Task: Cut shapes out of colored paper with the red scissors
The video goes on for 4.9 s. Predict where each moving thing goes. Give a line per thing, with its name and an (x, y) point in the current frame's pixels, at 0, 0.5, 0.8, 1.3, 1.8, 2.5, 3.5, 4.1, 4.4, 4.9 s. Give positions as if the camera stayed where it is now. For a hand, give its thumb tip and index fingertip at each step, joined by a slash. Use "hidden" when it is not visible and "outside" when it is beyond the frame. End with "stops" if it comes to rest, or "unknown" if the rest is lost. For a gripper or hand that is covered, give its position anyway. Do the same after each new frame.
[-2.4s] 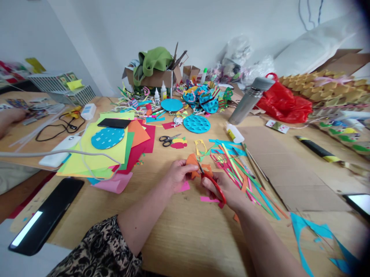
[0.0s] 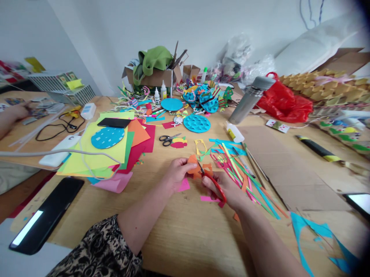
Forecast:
orange paper shape: (194, 165) (194, 165) (194, 165) (194, 167) (195, 168) (195, 170) (195, 171) stops

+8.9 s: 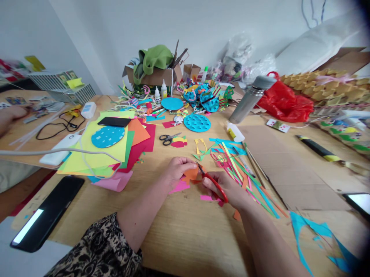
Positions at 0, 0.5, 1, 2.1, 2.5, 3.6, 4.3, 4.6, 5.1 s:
red-handled scissors: (212, 182) (211, 183) (211, 183) (217, 175) (200, 176) (307, 219) (305, 226) (317, 223) (221, 188)
orange paper shape: (191, 175) (191, 176) (190, 176) (187, 172) (182, 165) (182, 162) stops
curved orange paper offcut: hidden hidden hidden (204, 168) (220, 177) (300, 217) (302, 234) stops
left hand: (199, 167)/(197, 166) (199, 170)/(197, 168) (198, 170)/(196, 169) (195, 164)/(192, 164) (188, 157)/(185, 158) (185, 154)/(182, 154) (187, 154)/(181, 154) (187, 154)/(182, 154) (184, 152)/(180, 153)
right hand: (197, 183)/(210, 191) (200, 181)/(210, 191) (198, 184)/(210, 191) (201, 174)/(214, 181) (200, 175)/(199, 174) (290, 211)/(294, 215) (289, 219)/(307, 234) (292, 207)/(312, 228) (225, 188)/(225, 192)

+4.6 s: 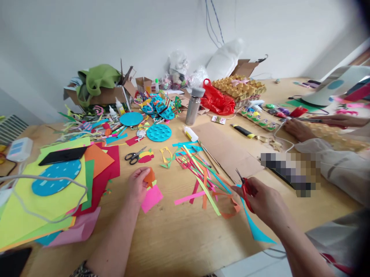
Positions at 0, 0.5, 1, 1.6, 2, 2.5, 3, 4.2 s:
red-handled scissors: (245, 189) (187, 189) (167, 184) stops
orange paper shape: (150, 178) (149, 176) (138, 175) stops
yellow paper outline scrap: (166, 155) (166, 155) (166, 155) (166, 155) (166, 155) (166, 155) (164, 152) (249, 197)
left hand: (152, 169)/(149, 170) (150, 169)/(147, 170) (138, 166)/(134, 170) (141, 167)/(137, 169) stops
right hand: (233, 184)/(246, 193) (190, 187)/(192, 190) (171, 183)/(173, 186) (194, 176)/(209, 170) (182, 167)/(194, 162) (180, 156)/(182, 157) (165, 163)/(162, 158) (257, 198)/(257, 198)

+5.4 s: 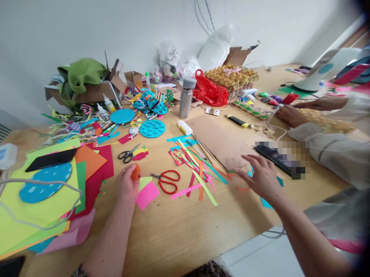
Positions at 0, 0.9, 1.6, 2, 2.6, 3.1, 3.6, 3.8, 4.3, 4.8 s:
red paper outline scrap: (177, 156) (205, 163) (273, 197) stops
pink paper strip: (185, 192) (185, 192) (185, 192) (176, 197) (182, 172) (194, 168) stops
bunch of multicolored paper strips: (198, 169) (198, 169) (198, 169) (198, 169) (198, 169) (196, 161) (199, 162) stops
right hand: (234, 166)/(239, 159) (200, 161)/(209, 165) (190, 196)/(191, 196) (181, 190)/(180, 191) (189, 172)/(189, 175) (203, 174)/(201, 163) (198, 151)/(196, 150) (193, 144)/(193, 141) (201, 166)/(208, 165) (198, 163)/(203, 164)

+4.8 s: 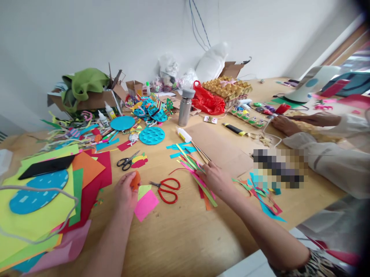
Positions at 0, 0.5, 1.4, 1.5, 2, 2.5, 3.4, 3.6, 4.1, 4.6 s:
red-handled scissors: (165, 189) (165, 189) (165, 189) (165, 189) (165, 189) (165, 189) (173, 165) (156, 165) (148, 151) (138, 153)
orange paper shape: (135, 181) (135, 180) (136, 181) (135, 181) (136, 181) (141, 180) (143, 176) (143, 175) (143, 161) (139, 160)
pink paper strip: (197, 176) (197, 176) (189, 166) (191, 163) (191, 164) (198, 172) stops
left hand: (137, 173)/(133, 174) (137, 172)/(133, 174) (137, 172)/(133, 174) (137, 172)/(133, 174) (137, 172)/(134, 174) (141, 172)/(140, 172) (139, 171)/(135, 173) (141, 171)/(137, 173) (132, 168)/(133, 165) (126, 168)/(130, 165)
right hand: (198, 171)/(203, 172) (202, 160)/(204, 163) (195, 170)/(201, 166) (197, 166)/(201, 166) (190, 167)/(197, 159) (169, 190)/(170, 188) (163, 169)/(170, 167) (146, 173)/(155, 169) (149, 157)/(150, 155) (143, 156)/(141, 154)

